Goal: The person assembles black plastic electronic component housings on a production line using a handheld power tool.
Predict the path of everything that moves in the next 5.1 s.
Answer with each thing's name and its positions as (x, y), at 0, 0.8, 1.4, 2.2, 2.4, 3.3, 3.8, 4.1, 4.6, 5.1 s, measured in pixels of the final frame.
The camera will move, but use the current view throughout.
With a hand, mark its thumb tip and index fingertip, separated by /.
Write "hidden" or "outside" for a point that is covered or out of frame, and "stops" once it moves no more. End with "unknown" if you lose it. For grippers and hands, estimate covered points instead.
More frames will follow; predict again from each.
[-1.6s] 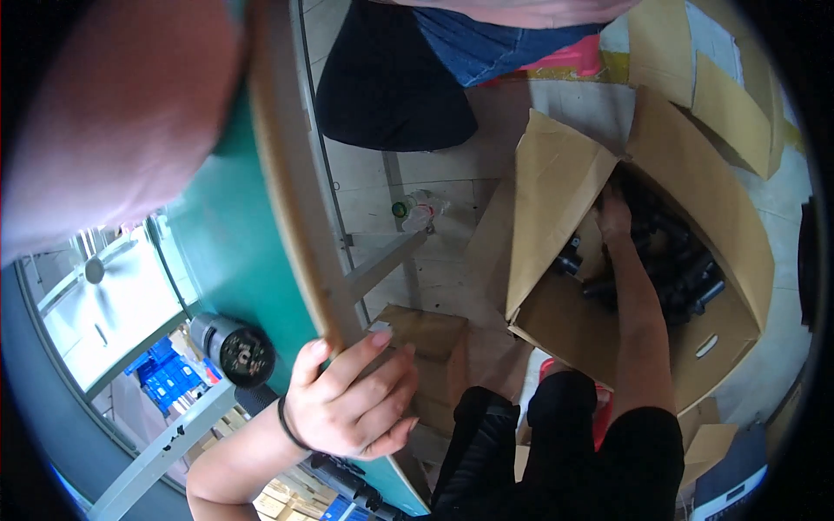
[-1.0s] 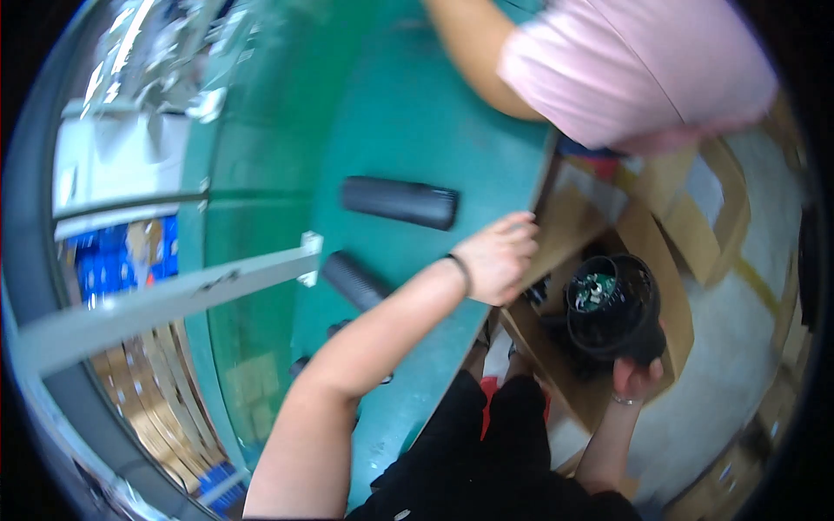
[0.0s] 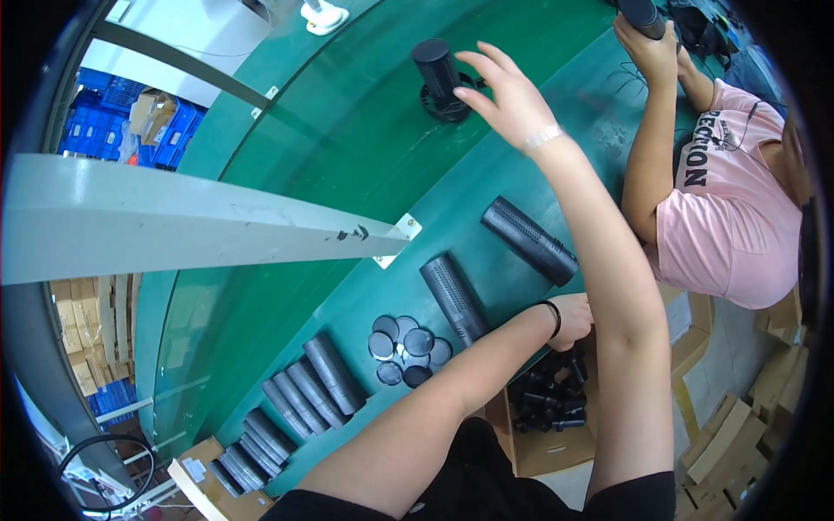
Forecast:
black microphone body with ring mount: hidden hidden hidden hidden hidden (560, 402) (574, 405) (522, 257) (400, 124) (414, 110)
black microphone body with ring mount: hidden hidden hidden hidden hidden (551, 433) (576, 424) (571, 376) (588, 296) (491, 84)
left hand: (570, 337)/(581, 331) (560, 333)/(565, 322) (537, 334)/(543, 317) (538, 339)/(539, 318) (538, 339)/(538, 319) (561, 332)/(574, 321) (549, 458)/(592, 410) (544, 290)/(509, 226) (420, 124)/(370, 110) (506, 362)/(509, 354)
right hand: (470, 90)/(471, 61) (525, 398)/(526, 397) (557, 352)/(568, 345) (541, 334)/(547, 328) (518, 328)/(519, 327) (577, 418)/(581, 413) (597, 411)/(602, 410) (589, 376)/(613, 345) (617, 298)/(633, 281) (483, 70)/(490, 51)

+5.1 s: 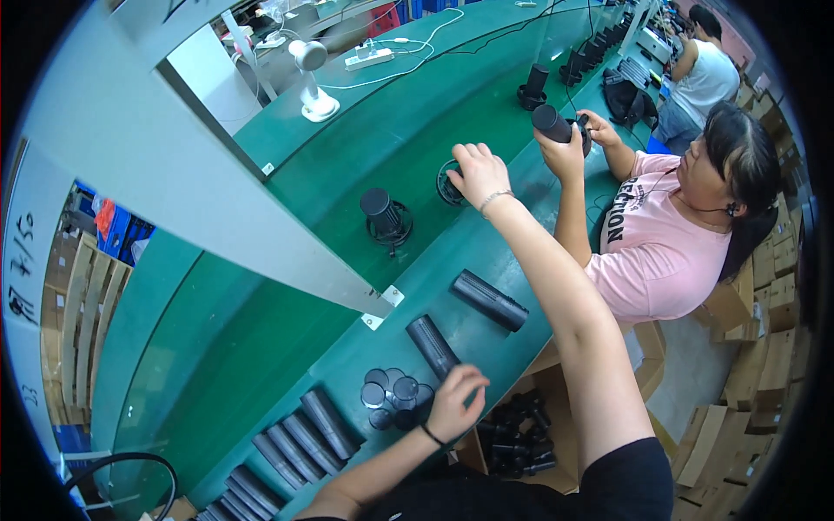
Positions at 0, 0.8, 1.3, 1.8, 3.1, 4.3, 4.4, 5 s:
black microphone body with ring mount: (456, 181) (462, 161) stops
black microphone body with ring mount: hidden hidden hidden hidden (524, 425) (297, 476) (266, 460) (288, 318)
black microphone body with ring mount: hidden hidden hidden hidden (494, 443) (397, 479) (402, 475) (474, 438)
left hand: (481, 388)/(483, 380) (497, 427)/(499, 422) (517, 398)/(521, 377) (504, 387)/(508, 375) (501, 394)/(505, 380) (320, 458)/(279, 425) (289, 436)/(251, 412) (305, 307)/(273, 292)
right hand: (452, 172)/(458, 157) (573, 309)/(563, 310) (500, 485)/(502, 483) (486, 455)/(486, 454) (502, 441)/(511, 431) (411, 482)/(383, 475) (414, 474)/(392, 468) (496, 429)/(495, 413)

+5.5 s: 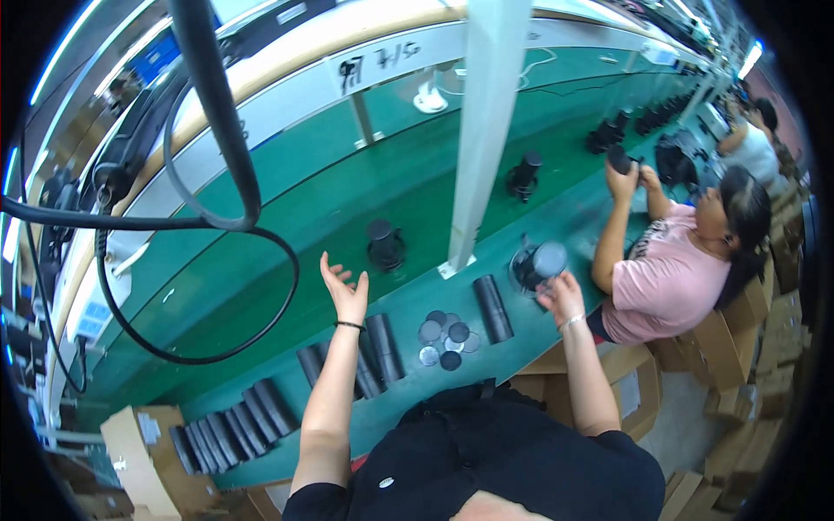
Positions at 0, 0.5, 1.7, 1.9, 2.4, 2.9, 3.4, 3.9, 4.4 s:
black microphone body with ring mount: (538, 264) (455, 200) (474, 178) stops
black perforated tube housing: (384, 348) (384, 348) (409, 359) (406, 357) (403, 346) stops
black perforated tube housing: (366, 370) (366, 370) (366, 370) (362, 364) (372, 372) (370, 381) (365, 414) (374, 432) (381, 441)
left hand: (363, 276)/(325, 256) (332, 383)/(314, 374) (393, 370)/(369, 353) (361, 344)/(337, 334) (378, 371)/(357, 351) (379, 383)/(341, 355) (383, 413)/(355, 399) (382, 431)/(368, 421) (389, 440)/(373, 432)
right hand: (548, 277)/(550, 271) (474, 207)/(477, 207) (409, 343)/(407, 317) (392, 337)/(400, 314) (382, 326)/(392, 308) (359, 375)/(352, 352) (365, 384)/(357, 367) (426, 386)/(421, 380) (415, 394)/(410, 388)

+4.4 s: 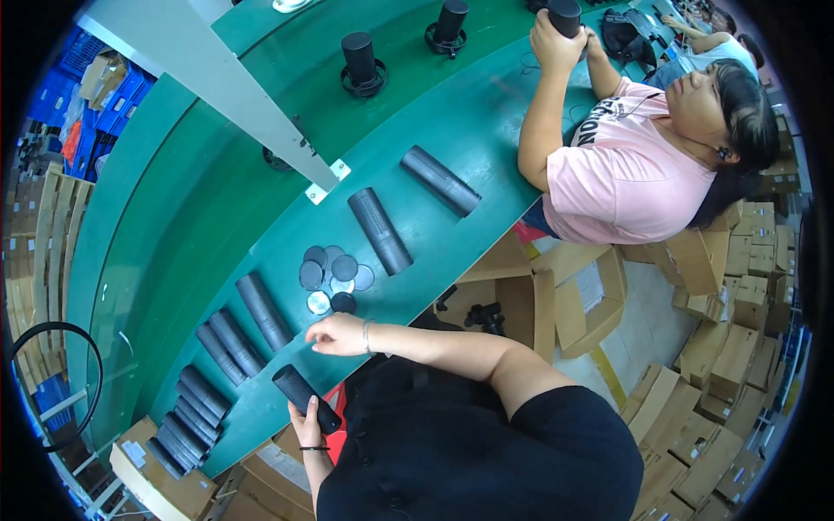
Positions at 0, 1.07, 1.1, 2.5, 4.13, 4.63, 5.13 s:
black perforated tube housing: (306, 399) hidden hidden (327, 364) hidden hidden hidden
right hand: (315, 350)/(311, 341) (337, 427)/(313, 422) (336, 426)/(313, 422) (320, 403)/(319, 398) (316, 407)/(310, 402) (281, 392)/(274, 384) (340, 412)/(315, 399)

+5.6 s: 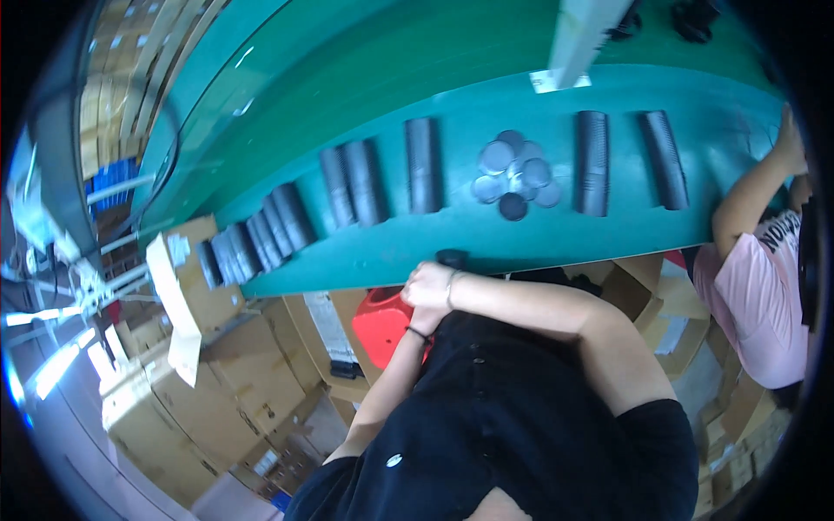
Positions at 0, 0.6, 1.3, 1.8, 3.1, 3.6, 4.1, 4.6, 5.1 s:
black perforated tube housing: (451, 260) (458, 249) (463, 303) (461, 246) (461, 247) (448, 286) (408, 243) (391, 153) (393, 146)
left hand: (454, 300)/(449, 278) (473, 290)/(460, 265) (473, 294)/(481, 279) (479, 286)/(467, 263) (471, 291)/(469, 270) (457, 315)/(460, 278) (415, 259)/(411, 220) (414, 162)/(372, 153) (407, 164)/(376, 142)
right hand: (428, 292)/(421, 289) (422, 278)/(423, 273) (428, 281)/(428, 271) (432, 290)/(431, 280) (422, 290)/(419, 278) (472, 289)/(434, 268) (493, 229)/(484, 211) (542, 200)/(539, 191) (588, 211)/(596, 200)

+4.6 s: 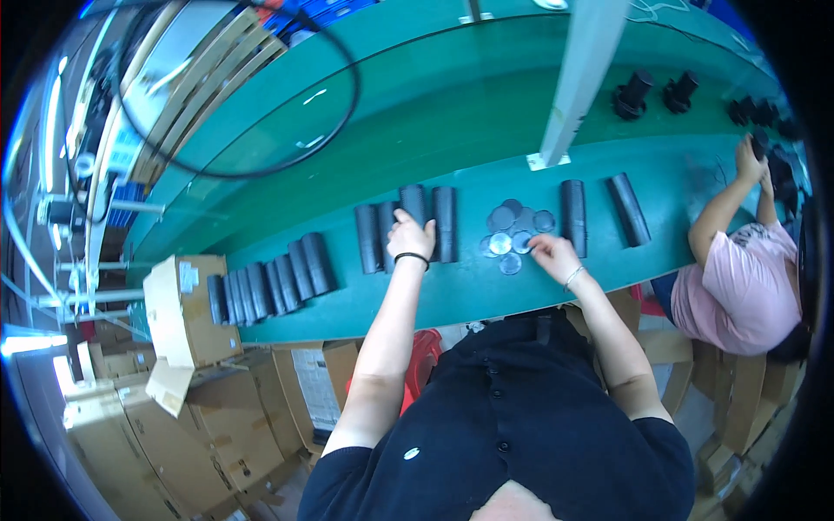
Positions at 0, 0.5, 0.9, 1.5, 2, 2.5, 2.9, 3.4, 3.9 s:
black microphone body with ring mount: hidden hidden hidden (549, 315) (549, 315) (549, 315) (543, 312) (559, 334) (613, 365)
black microphone body with ring mount: hidden hidden hidden (529, 377) (529, 377) (529, 377) (538, 369) (536, 373) (541, 394)
left hand: (432, 224)/(397, 214) (424, 227)/(400, 206) (436, 238)/(421, 208) (523, 327)/(526, 326) (527, 351)/(527, 350) (546, 307)/(545, 303) (526, 313)/(532, 307) (543, 336)/(551, 331) (579, 372)/(592, 367)
right hand: (534, 253)/(531, 246) (571, 257)/(576, 249) (569, 236)/(597, 216) (517, 387)/(516, 383) (495, 400)/(494, 399) (521, 376)/(526, 377) (527, 367)/(531, 375) (527, 381)/(533, 384) (532, 403)/(535, 407)

